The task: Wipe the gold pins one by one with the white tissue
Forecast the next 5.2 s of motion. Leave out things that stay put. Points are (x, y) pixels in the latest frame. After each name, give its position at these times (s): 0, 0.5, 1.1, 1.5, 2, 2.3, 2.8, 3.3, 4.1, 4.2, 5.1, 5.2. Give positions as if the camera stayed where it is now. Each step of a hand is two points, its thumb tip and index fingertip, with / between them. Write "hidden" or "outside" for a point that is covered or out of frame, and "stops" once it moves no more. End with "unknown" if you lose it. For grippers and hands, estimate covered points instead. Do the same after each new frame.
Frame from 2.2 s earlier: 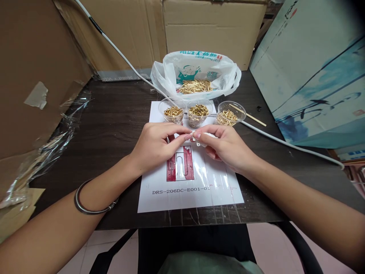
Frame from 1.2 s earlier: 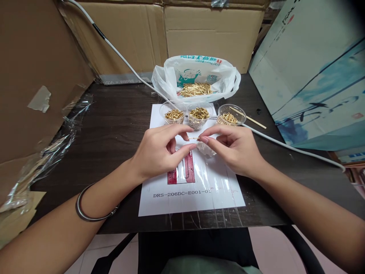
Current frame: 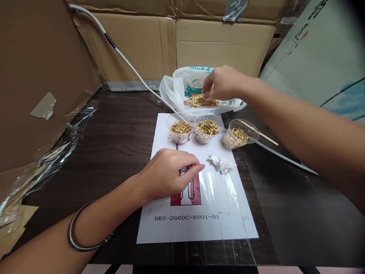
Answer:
small gold pin: hidden (178, 126) (182, 116) (199, 148) (200, 156) (201, 153) hidden hidden hidden hidden hidden hidden
small gold pin: hidden hidden hidden hidden hidden hidden (201, 128) (205, 121) (197, 154) (197, 154) (193, 159) (193, 160)
left hand: (202, 168)/(197, 174) (201, 169)/(195, 175) (201, 166)/(197, 170) (195, 153)/(197, 155) (200, 161)/(199, 163) (199, 157)/(203, 157) (198, 158)/(197, 159) (194, 159)/(194, 160) (196, 162)/(194, 161) (196, 162)/(195, 162) (195, 165)/(194, 166) (194, 164)/(195, 166)
right hand: (205, 100)/(204, 98) (182, 126)/(177, 126) (187, 122)/(185, 121) (208, 153)/(206, 155) (210, 158)/(205, 158) (213, 152)/(205, 153) (205, 128)/(203, 128) (210, 120)/(208, 121) (199, 155)/(199, 157) (198, 154)/(199, 158) (196, 160)/(195, 163) (195, 162)/(196, 164)

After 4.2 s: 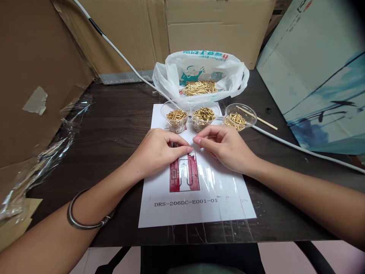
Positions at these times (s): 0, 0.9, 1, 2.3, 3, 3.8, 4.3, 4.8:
crumpled white tissue: hidden hidden hidden hidden (212, 147) (206, 146) (202, 148) (202, 148)
small gold pin: (193, 141) (190, 147) (189, 147) (192, 147) stops
right hand: (193, 141)/(195, 145) (192, 147)/(192, 150) (191, 149)/(192, 151) (205, 137)/(206, 144) (211, 147)/(207, 145) (201, 148)/(198, 146) (197, 149)/(194, 149) (197, 149)/(194, 150)

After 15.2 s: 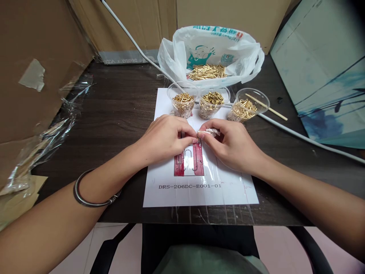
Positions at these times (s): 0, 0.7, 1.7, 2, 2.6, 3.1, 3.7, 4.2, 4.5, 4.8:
crumpled white tissue: (210, 132) (208, 133) (206, 134) (207, 134) (213, 139) (217, 130) stops
right hand: (201, 134)/(200, 137) (201, 135)/(200, 137) (201, 135)/(200, 138) (201, 135)/(200, 137) (219, 143)/(214, 144) (248, 102)/(246, 100) (247, 105)/(242, 104) (243, 107)/(243, 105) (244, 103)/(246, 100) (251, 89)/(247, 87)

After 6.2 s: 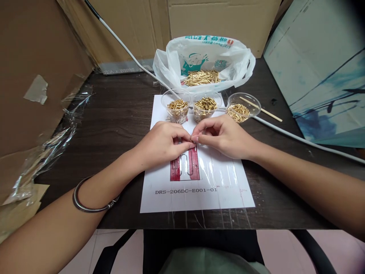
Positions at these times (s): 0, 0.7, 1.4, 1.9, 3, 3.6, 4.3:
crumpled white tissue: (211, 134) (211, 134) (211, 134) (214, 139) (202, 137) (206, 133) (202, 138)
right hand: (193, 140)/(194, 143) (195, 140)/(196, 142) (212, 142)/(207, 141) (213, 146)/(204, 134) (197, 142)/(192, 136) (205, 133)/(200, 130) (204, 130)/(208, 139)

